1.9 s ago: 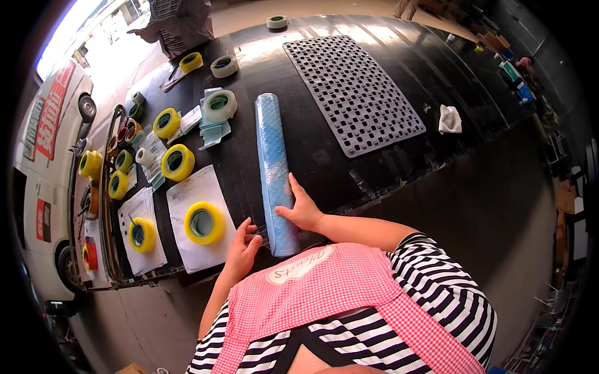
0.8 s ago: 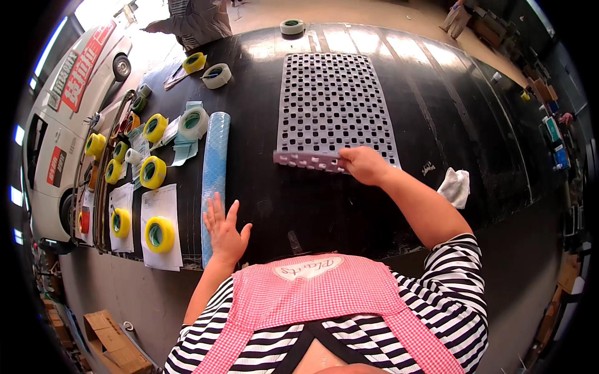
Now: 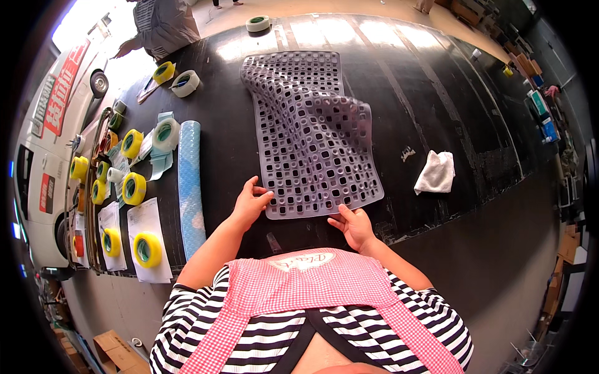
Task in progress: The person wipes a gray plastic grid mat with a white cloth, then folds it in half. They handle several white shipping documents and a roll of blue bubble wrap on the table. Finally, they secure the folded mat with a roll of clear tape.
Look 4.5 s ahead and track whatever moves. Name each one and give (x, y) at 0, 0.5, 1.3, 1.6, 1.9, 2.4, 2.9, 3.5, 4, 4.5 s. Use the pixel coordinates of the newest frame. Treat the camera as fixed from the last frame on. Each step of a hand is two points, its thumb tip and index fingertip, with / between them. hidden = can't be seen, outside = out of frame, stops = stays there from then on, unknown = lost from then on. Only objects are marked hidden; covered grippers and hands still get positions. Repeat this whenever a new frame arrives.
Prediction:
gray plastic grid mat: (312, 126) (312, 138) (299, 127) (305, 139) (305, 144) (305, 147) (304, 139) (302, 133) (294, 126) (287, 107)
left hand: (268, 191)/(256, 179) (284, 225)/(274, 209) (269, 201)/(279, 189) (285, 220)/(287, 205) (286, 228)/(288, 217) (286, 230)/(288, 218) (284, 211)/(281, 209) (279, 197)/(281, 192) (302, 203)/(289, 172) (294, 140)/(285, 130)
right hand: (341, 204)/(335, 201) (357, 204)/(346, 210) (343, 200)/(337, 178) (347, 215)/(341, 201) (348, 218)/(339, 209) (346, 216)/(340, 209) (343, 202)/(348, 198) (349, 181)/(348, 174) (339, 193)/(343, 162) (331, 151)/(338, 136)

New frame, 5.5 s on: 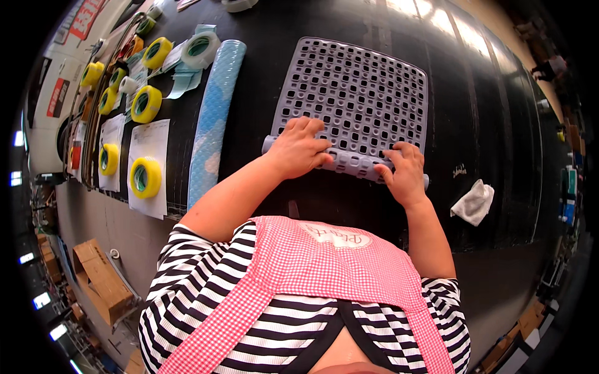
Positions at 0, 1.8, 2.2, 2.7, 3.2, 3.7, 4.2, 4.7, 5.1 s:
gray plastic grid mat: (352, 114) (341, 155) (337, 177) (339, 177) (347, 178) (419, 214) (504, 249) (529, 267) (542, 244)
left hand: (328, 160)/(330, 143) (316, 181)/(341, 145) (313, 199)/(331, 174) (318, 195)/(334, 163) (316, 190)/(325, 159) (395, 238)/(393, 217) (495, 257)/(503, 242) (523, 271)/(529, 261) (536, 251)/(541, 241)
right hand: (377, 166)/(388, 152) (347, 183)/(359, 150) (344, 204)/(351, 172) (360, 200)/(356, 173) (339, 222)/(361, 200) (400, 313)/(411, 310) (442, 305)/(449, 301) (423, 337)/(418, 339) (495, 311)/(494, 313)

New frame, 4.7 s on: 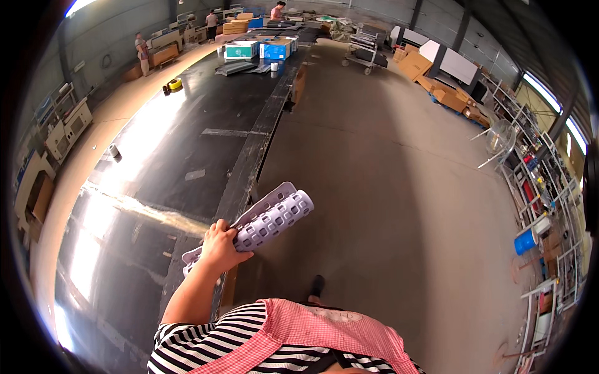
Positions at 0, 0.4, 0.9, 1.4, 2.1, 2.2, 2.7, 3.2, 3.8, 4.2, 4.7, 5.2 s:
gray plastic grid mat: (248, 232) (224, 185) (233, 144) (247, 160) (271, 168) (275, 178) (306, 256) (345, 355) outside hidden hidden hidden
small roll of clear wrapping tape: (274, 66) (274, 66) (274, 66) (274, 66) (246, 89) (235, 98) (176, 162) outside outside hidden hidden hidden
left hand: (248, 255)/(235, 238) (230, 203)/(214, 196) (238, 154)/(225, 149) (262, 167)/(243, 163) (286, 166)/(271, 174) (291, 175)/(276, 183) (318, 239)/(317, 262) (347, 331)/(361, 350) outside unknown
right hand: (387, 337)/(392, 337) (374, 197)/(379, 193) (315, 138)/(313, 136) (281, 76)/(284, 78) (245, 92)/(242, 87) (231, 100)/(225, 100) (170, 166)/(165, 172) outside outside outside unknown

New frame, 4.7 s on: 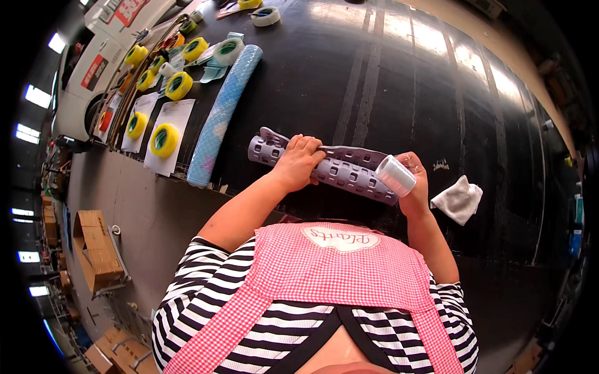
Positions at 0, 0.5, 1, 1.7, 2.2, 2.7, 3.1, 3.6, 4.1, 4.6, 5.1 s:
gray plastic grid mat: (328, 168) (324, 170) (328, 169) (327, 163) (336, 131) (344, 99) (334, 142) (347, 109) (341, 146) (343, 109) (351, 83)
small roll of clear wrapping tape: (396, 176) (320, 175) (312, 179) (332, 152) (324, 145) (354, 72) (323, 148) (359, 76) (328, 162) (348, 84) (353, 78)
left hand: (315, 181)/(323, 155) (313, 195)/(327, 161) (331, 161)/(329, 157) (304, 166)/(310, 156) (317, 137)/(328, 116) (325, 110)/(336, 87) (321, 156)/(328, 131) (332, 125)/(338, 95) (317, 146)/(324, 130) (332, 131)/(337, 98) (346, 79)/(348, 61)
right hand: (388, 171)/(394, 165) (330, 172)/(359, 139) (318, 178)/(369, 141) (330, 153)/(342, 125) (324, 151)/(328, 132) (351, 76)/(350, 77) (327, 169)/(331, 149) (358, 81)/(356, 82) (323, 183)/(324, 165) (345, 93)/(348, 85) (353, 85)/(351, 77)

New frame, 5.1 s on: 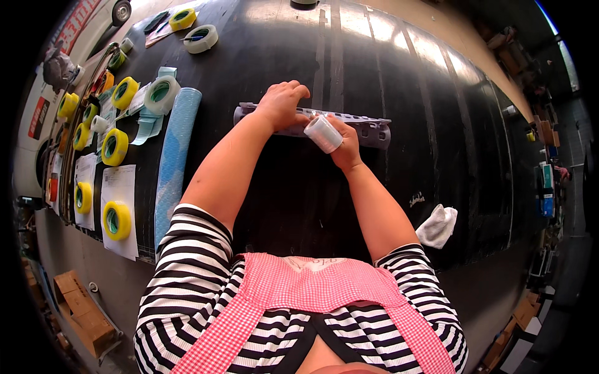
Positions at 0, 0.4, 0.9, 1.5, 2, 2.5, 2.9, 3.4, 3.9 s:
gray plastic grid mat: (314, 124) (315, 95) (253, 130) (173, 241) (186, 280) (139, 307) (126, 303) (95, 272) (98, 254)
small roll of clear wrapping tape: (324, 134) (313, 114) (351, 229) (352, 239) (319, 247) (263, 247) (255, 221) (200, 127) (175, 100)
left hand: (306, 118)/(306, 95) (305, 109)/(308, 86) (288, 140)/(266, 133) (231, 219)/(211, 193) (244, 249)/(231, 212) (218, 269)/(196, 232) (205, 268)/(183, 235) (173, 279)/(148, 249) (162, 266)/(147, 251)
right hand: (318, 129)/(314, 118) (312, 110)/(307, 101) (353, 230)/(346, 223) (355, 238)/(357, 237) (324, 247)/(325, 243) (267, 244)/(268, 241) (263, 220)/(257, 214) (208, 123)/(209, 120) (179, 95)/(184, 97)

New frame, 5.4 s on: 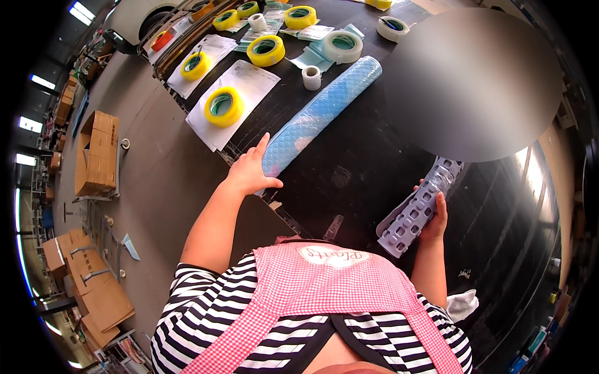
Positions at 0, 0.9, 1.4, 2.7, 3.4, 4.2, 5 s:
blue patterned wrapped roll: (320, 112) (346, 146) (365, 169) (368, 198) (381, 213) (371, 213) (366, 181)
gray plastic grid mat: (440, 178) (474, 224) stops
left hand: (279, 185)/(266, 136) (290, 224)/(310, 190) (275, 238)/(302, 198) (263, 224)/(294, 206) (270, 235)/(303, 216) (253, 231)/(285, 211) (270, 223)/(329, 174)
right hand: (442, 192)/(428, 180) (401, 190)/(407, 167) (412, 137)/(427, 138) (382, 195)/(423, 201) (408, 216)/(430, 220) (406, 222)/(415, 207) (426, 167)/(441, 177)

